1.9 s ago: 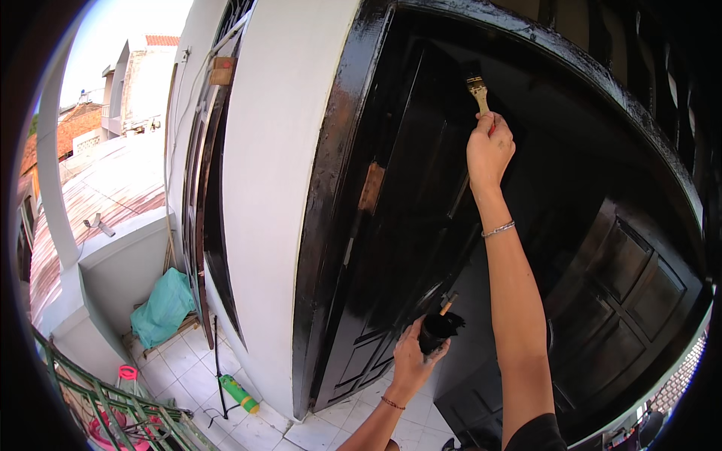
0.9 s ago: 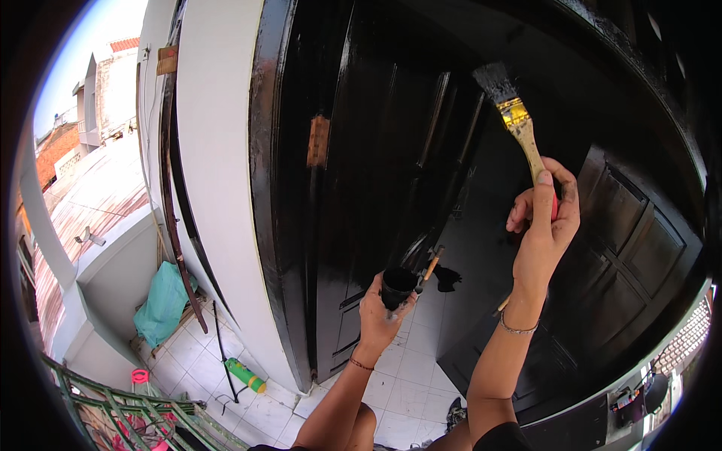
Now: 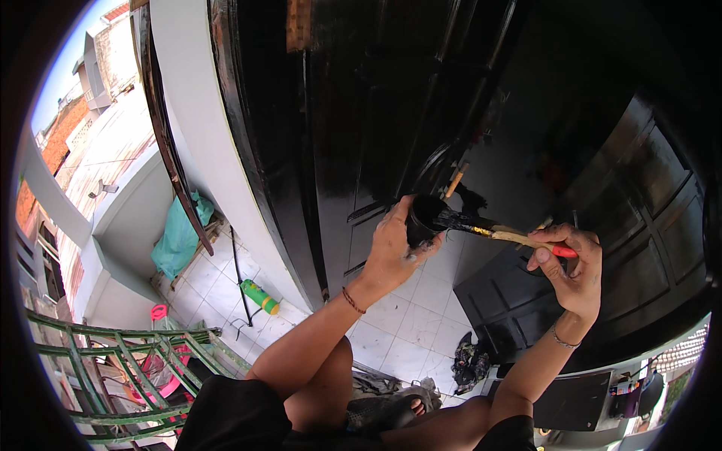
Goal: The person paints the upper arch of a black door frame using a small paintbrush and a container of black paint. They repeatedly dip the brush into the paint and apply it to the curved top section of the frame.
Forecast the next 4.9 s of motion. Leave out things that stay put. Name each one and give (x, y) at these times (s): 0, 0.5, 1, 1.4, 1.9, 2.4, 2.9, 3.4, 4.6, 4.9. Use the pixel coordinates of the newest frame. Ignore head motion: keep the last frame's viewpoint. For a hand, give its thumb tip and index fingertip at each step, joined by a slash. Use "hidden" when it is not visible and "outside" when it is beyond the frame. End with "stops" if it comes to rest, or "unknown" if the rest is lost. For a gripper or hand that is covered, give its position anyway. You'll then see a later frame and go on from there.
wooden paintbrush with red tip: (504, 236) (490, 248) (521, 239) (535, 233) (486, 244) (498, 247) (519, 251) (501, 237) (515, 263) (483, 251)
small cup of black paint: (425, 220) (431, 228) (439, 231) (448, 236) (438, 235) stops
left hand: (440, 239)/(419, 199) (445, 245)/(427, 210) (451, 247)/(433, 215) (459, 251)/(440, 215) (452, 254)/(429, 215) (449, 257)/(428, 212) (451, 257)/(431, 214) (450, 252)/(430, 218) (448, 260)/(424, 218) (451, 258)/(427, 220)
right hand: (532, 249)/(532, 239) (521, 271)/(519, 263) (540, 249)/(550, 230) (567, 242)/(573, 227) (504, 248)/(513, 238) (531, 239)/(534, 229) (556, 243)/(559, 230) (510, 267)/(528, 252) (539, 258)/(549, 250) (499, 273)/(502, 261)

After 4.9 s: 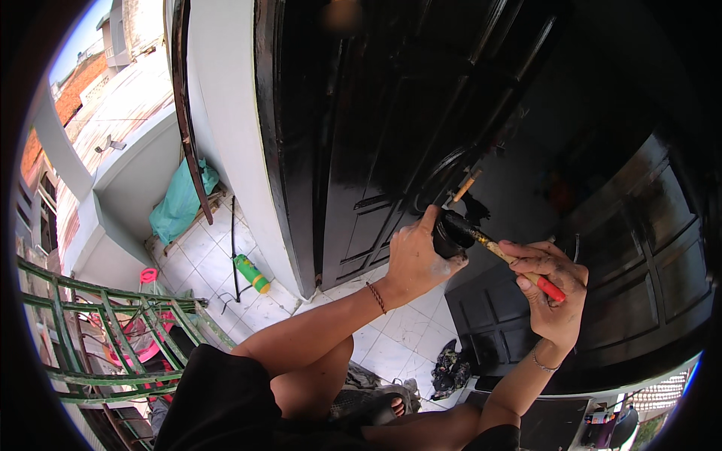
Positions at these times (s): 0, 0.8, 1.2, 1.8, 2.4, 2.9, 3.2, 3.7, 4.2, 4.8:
wooden paintbrush with red tip: (499, 250) (510, 267) (521, 246) (503, 257) (508, 262) (520, 266) (544, 258) (493, 264) (525, 262) (482, 272)
right hand: (510, 275)/(516, 263) (537, 282)/(536, 274) (529, 249)/(543, 247) (518, 243)/(527, 265) (531, 244)/(540, 268) (548, 245)/(554, 269) (567, 249)/(572, 257) (511, 291)/(514, 284) (529, 291)/(536, 284) (485, 319)/(492, 310)

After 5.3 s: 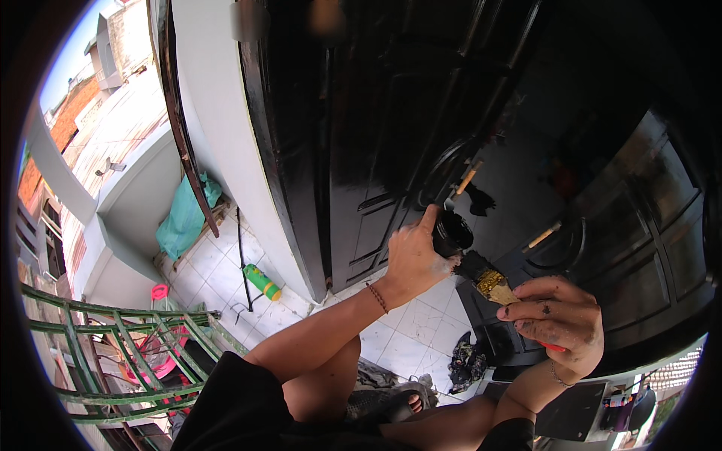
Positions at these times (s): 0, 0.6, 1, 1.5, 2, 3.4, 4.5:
wooden paintbrush with red tip: (504, 297) (583, 302) (557, 305) (517, 291) (498, 278) (515, 253) (524, 260)
small cup of black paint: (451, 233) (456, 296) (466, 307) (469, 297) (464, 289) (452, 237) (448, 232)
left hand: (453, 254)/(438, 213) (467, 307)/(463, 265) (475, 316)/(473, 274) (481, 309)/(473, 267) (478, 299)/(469, 259) (469, 253)/(448, 214) (464, 249)/(442, 206)
right hand: (520, 342)/(522, 326) (631, 305)/(631, 283) (596, 308)/(599, 291) (519, 298)/(536, 283) (494, 283)/(506, 273) (521, 273)/(533, 260) (524, 279)/(550, 273)

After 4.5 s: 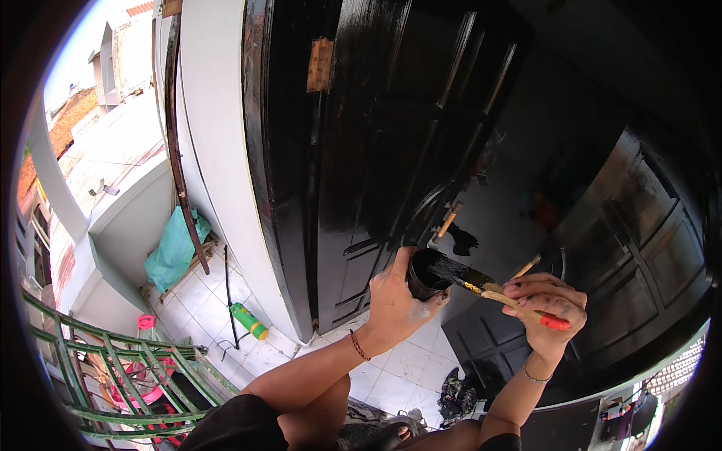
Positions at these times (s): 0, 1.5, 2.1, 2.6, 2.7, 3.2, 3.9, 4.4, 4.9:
wooden paintbrush with red tip: (493, 294) (628, 47) hidden outside outside outside outside outside outside
small cup of black paint: (428, 274) (488, 238) (472, 298) (471, 306) (468, 304) (467, 306) (467, 305) (475, 310) (477, 312)
left hand: (443, 289)/(422, 252) (506, 253)/(483, 224) (486, 312)/(468, 290) (484, 320)/(467, 299) (482, 319)/(465, 298) (480, 322)/(464, 299) (482, 321)/(464, 298) (486, 326)/(470, 302) (488, 328)/(472, 301)
right hand: (494, 310)/(515, 303) (627, 68)/(643, 67) unknown

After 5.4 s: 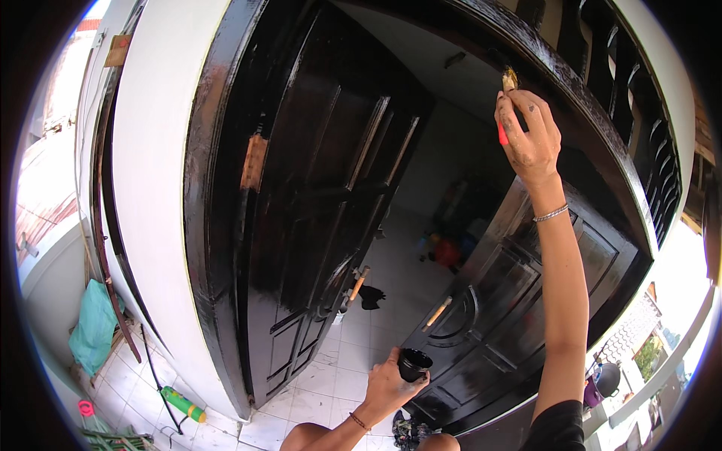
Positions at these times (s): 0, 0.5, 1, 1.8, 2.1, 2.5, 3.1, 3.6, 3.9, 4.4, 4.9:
wooden paintbrush with red tip: (509, 86) (542, 98) (530, 93) (561, 96) (554, 91) (536, 97) (522, 89) (483, 78) (485, 78) (482, 81) (492, 116)
small cup of black paint: (413, 364) (412, 365) (413, 366) (414, 365) (412, 363) (407, 359) (398, 354) (399, 354) (401, 355) (399, 354) (395, 353)
left hand: (428, 374)/(408, 359) (425, 375)/(406, 358) (427, 375)/(408, 359) (429, 375)/(409, 357) (428, 370)/(409, 352) (424, 366)/(405, 346) (414, 360)/(394, 340) stops
right hand: (496, 104)/(496, 100) (530, 104)/(534, 103) (529, 102)/(535, 102) (552, 96)/(559, 99) (545, 97)/(553, 97) (534, 101)/(538, 102) (515, 95)/(519, 95) (484, 101)/(477, 91) (486, 100)/(481, 91) (480, 99)/(475, 93) (501, 115)/(503, 128)

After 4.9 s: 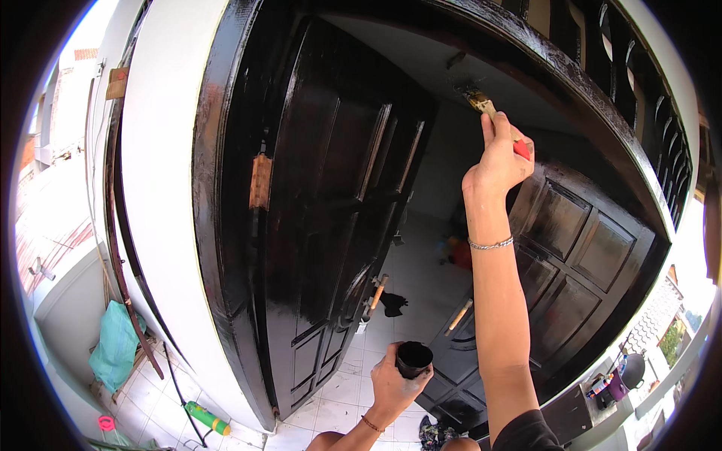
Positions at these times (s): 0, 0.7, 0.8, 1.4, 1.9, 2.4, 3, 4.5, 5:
wooden paintbrush with red tip: (491, 114) (493, 89) (485, 78) (500, 83) (502, 71) (492, 70) (506, 69) (525, 61) (509, 73)
right hand: (500, 112)/(503, 125) (504, 93)/(500, 88) (497, 88)/(496, 82) (511, 95)/(507, 87) (508, 81)/(507, 73) (494, 83)/(499, 73) (514, 82)/(507, 70) (512, 65)/(527, 70) (502, 75)/(507, 88)

